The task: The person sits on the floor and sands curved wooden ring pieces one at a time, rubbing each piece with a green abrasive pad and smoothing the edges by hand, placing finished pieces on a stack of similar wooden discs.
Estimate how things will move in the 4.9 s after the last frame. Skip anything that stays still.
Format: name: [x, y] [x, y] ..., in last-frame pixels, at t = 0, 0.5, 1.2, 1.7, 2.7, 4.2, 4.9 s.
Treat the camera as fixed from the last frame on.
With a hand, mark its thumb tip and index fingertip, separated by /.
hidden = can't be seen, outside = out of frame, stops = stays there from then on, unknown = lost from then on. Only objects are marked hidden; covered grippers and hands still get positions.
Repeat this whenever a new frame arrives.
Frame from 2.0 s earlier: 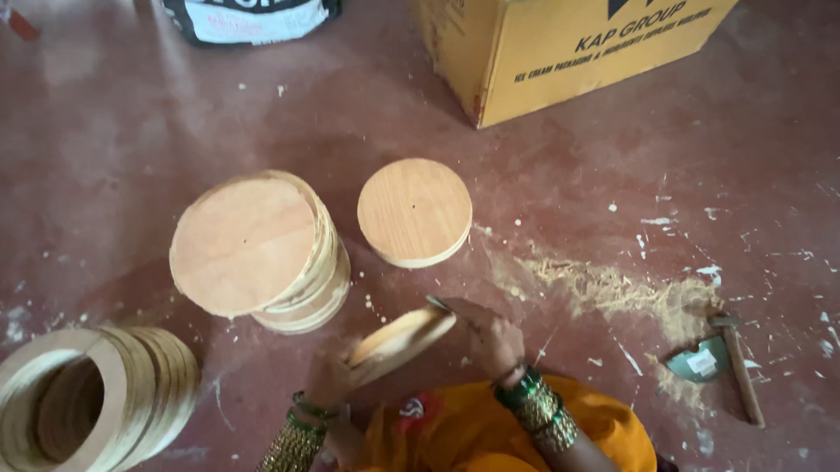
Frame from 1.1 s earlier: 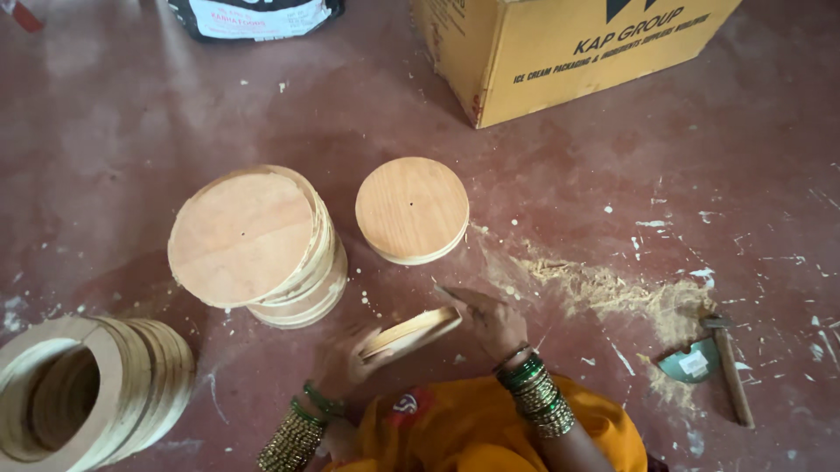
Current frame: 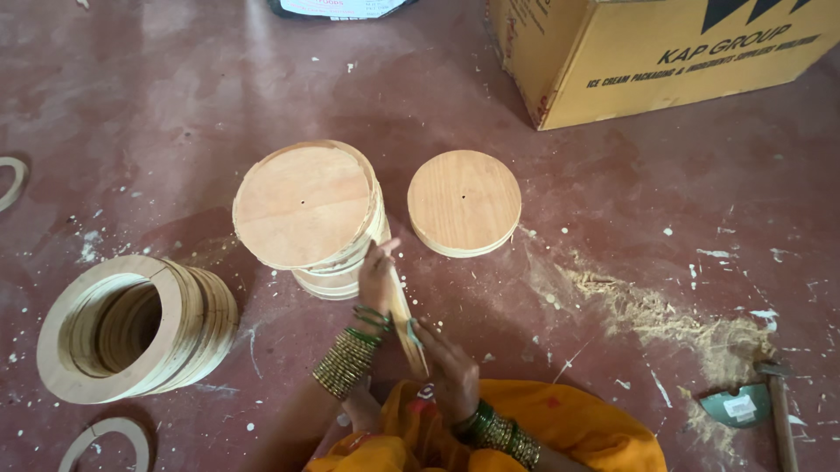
wooden disc: [406, 325] [423, 338] [410, 332] [409, 332] [413, 330] [449, 302] [446, 311]
green abrasive pad: [415, 330] [430, 319] [423, 337] [414, 321] [420, 333] [442, 327] [455, 308]
left hand: [392, 241]/[399, 225] [416, 262]/[424, 244] [398, 250]/[387, 226] [397, 255]/[403, 238] [405, 262]/[417, 243] [435, 325]/[438, 296] [433, 334]/[432, 309]
right hand: [433, 349]/[418, 323] [445, 339]/[433, 320] [443, 362]/[429, 332] [432, 346]/[416, 315] [454, 357]/[431, 323] [460, 349]/[437, 315] [484, 334]/[464, 302]

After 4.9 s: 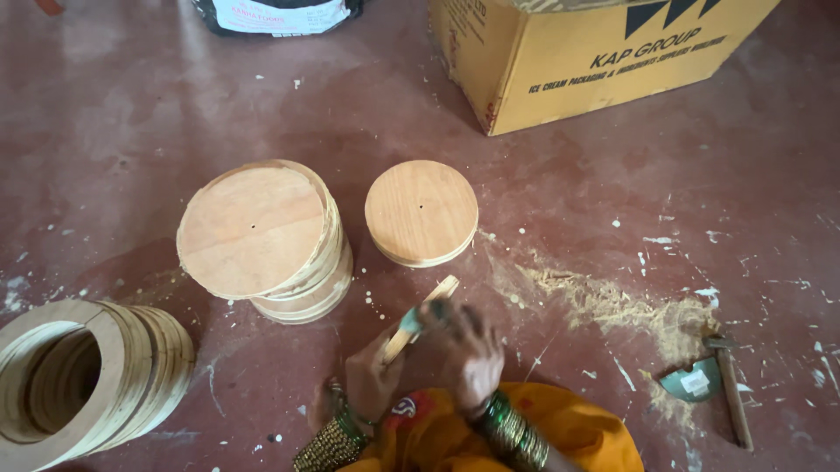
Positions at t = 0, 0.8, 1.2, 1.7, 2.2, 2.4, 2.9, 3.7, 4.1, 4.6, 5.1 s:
wooden disc: [415, 323] [431, 337] [421, 340] [421, 322] [422, 321] [416, 334] [402, 337] [401, 339] [421, 332] [416, 323] [417, 341]
green abrasive pad: [423, 319] [462, 287] [441, 290] [411, 333] [408, 338] [450, 288] [407, 324] [406, 326] [464, 280] [405, 332] [436, 303]
left hand: [403, 348]/[400, 322] [425, 360]/[424, 326] [416, 358]/[412, 325] [408, 352]/[402, 346] [407, 354]/[402, 340] [407, 359]/[399, 333] [397, 363]/[390, 354] [390, 372]/[390, 338] [411, 364]/[407, 325] [408, 361]/[398, 357] [408, 373]/[409, 338]
right hand: [454, 341]/[430, 312] [481, 305]/[457, 276] [472, 314]/[439, 284] [421, 359]/[406, 326] [442, 349]/[420, 316] [463, 315]/[440, 285] [429, 345]/[405, 313] [422, 348]/[399, 316] [474, 299]/[459, 268] [408, 358]/[403, 321] [450, 327]/[423, 299]

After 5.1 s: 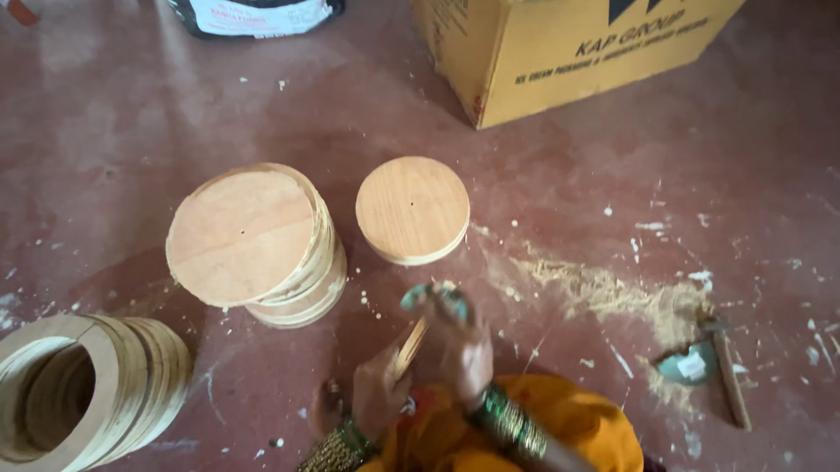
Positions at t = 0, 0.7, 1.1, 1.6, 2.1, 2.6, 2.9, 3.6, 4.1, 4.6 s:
wooden disc: [415, 338] [409, 322] [422, 332] [401, 336] [410, 316] [415, 342] [383, 336] [414, 325] [395, 333] [401, 332]
green abrasive pad: [432, 299] [417, 301] [455, 287] [454, 283] [411, 320] [477, 276] [447, 293] [445, 291] [402, 316] [426, 282]
left hand: [407, 370]/[406, 335] [406, 348]/[397, 332] [413, 365]/[402, 349] [398, 353]/[388, 330] [405, 345]/[400, 332] [378, 323]/[396, 305] [376, 330]/[366, 280] [431, 366]/[416, 298] [421, 335]/[389, 274] [433, 348]/[404, 279]
right hand: [447, 323]/[418, 296] [433, 334]/[418, 298] [461, 297]/[442, 266] [455, 303]/[451, 283] [434, 330]/[417, 301] [473, 293]/[470, 267] [436, 301]/[433, 301] [445, 306]/[444, 266] [419, 336]/[413, 304] [432, 308]/[433, 272]

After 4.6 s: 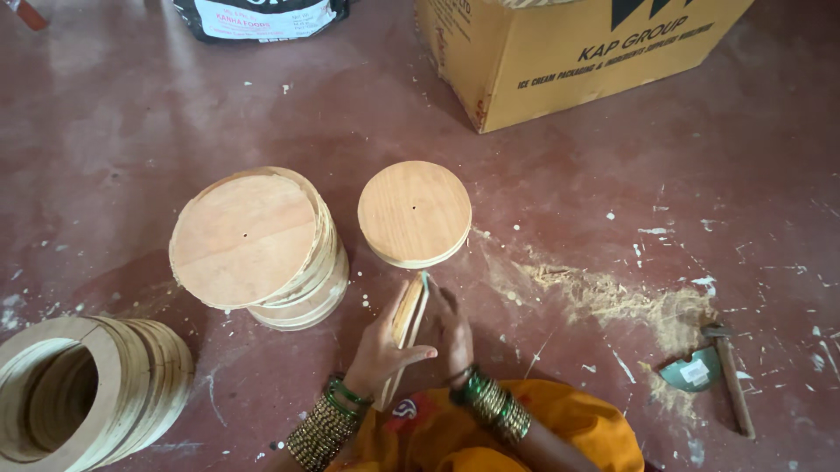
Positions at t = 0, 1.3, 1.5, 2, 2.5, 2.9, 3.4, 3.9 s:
green abrasive pad: [428, 286] [446, 301] [426, 276] [431, 277] [436, 276] [437, 280] [442, 279] [447, 300]
left hand: [434, 352]/[406, 282] [432, 335]/[401, 270] [441, 345]/[408, 277] [446, 343]/[416, 277] [446, 347]/[418, 280] [437, 346]/[414, 282] [434, 351]/[414, 294] [408, 336]/[412, 296]
right hand: [434, 311]/[435, 275] [452, 308]/[442, 284] [449, 299]/[434, 268] [452, 308]/[438, 269] [454, 297]/[438, 268] [456, 311]/[442, 274] [461, 316]/[447, 288] [460, 328]/[443, 297]

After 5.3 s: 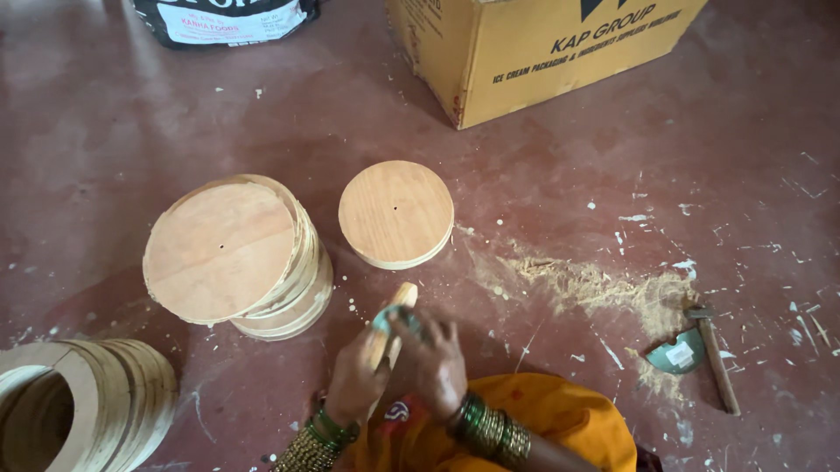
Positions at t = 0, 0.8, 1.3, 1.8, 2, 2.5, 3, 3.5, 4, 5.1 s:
wooden disc: [387, 341] [404, 313] [420, 320] [417, 322] [404, 307] [402, 331] [394, 334] [396, 330] [417, 312] [420, 300]
green abrasive pad: [394, 321] [454, 284] [449, 267] [446, 268] [399, 319] [420, 286] [402, 330] [403, 319] [455, 271] [433, 290]
left hand: [390, 351]/[384, 310] [391, 341]/[378, 306] [411, 349]/[406, 305] [411, 347]/[403, 304] [400, 338]/[400, 303] [403, 341]/[386, 316] [396, 326]/[383, 299] [401, 319]/[390, 305] [422, 338]/[408, 286] [407, 335]/[403, 297]
right hand: [420, 346]/[397, 312] [449, 291]/[445, 263] [459, 297]/[444, 259] [459, 298]/[436, 265] [424, 337]/[403, 306] [446, 307]/[431, 280] [433, 355]/[400, 316] [429, 328]/[406, 297] [469, 289]/[445, 254] [440, 313]/[422, 285]

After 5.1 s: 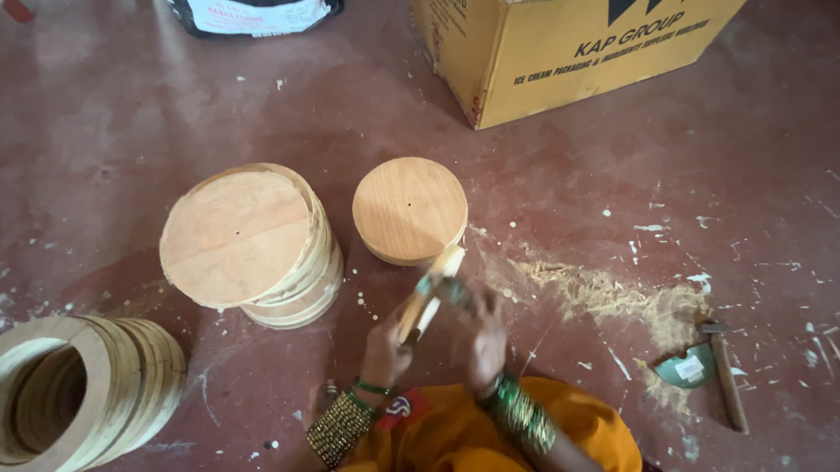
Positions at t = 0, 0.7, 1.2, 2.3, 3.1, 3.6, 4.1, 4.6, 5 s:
wooden disc: [428, 298] [433, 295] [430, 292] [414, 317] [405, 323] [396, 342] [392, 343] [414, 320] [394, 338]
green abrasive pad: [442, 288] [455, 278] [434, 293] [423, 295] [445, 278] [391, 318] [408, 293] [453, 278] [407, 287]
left hand: [413, 332]/[412, 294] [420, 326]/[420, 295] [420, 324]/[418, 295] [407, 340]/[401, 314] [397, 341]/[387, 314] [401, 359]/[399, 322] [391, 346]/[385, 310] [405, 346]/[401, 302] [397, 345]/[385, 304]
right hand: [448, 311]/[431, 283] [459, 310]/[444, 279] [455, 315]/[435, 284] [435, 318]/[419, 284] [450, 289]/[435, 251] [405, 344]/[391, 304] [419, 312]/[402, 283] [451, 287]/[440, 251] [419, 310]/[408, 271]

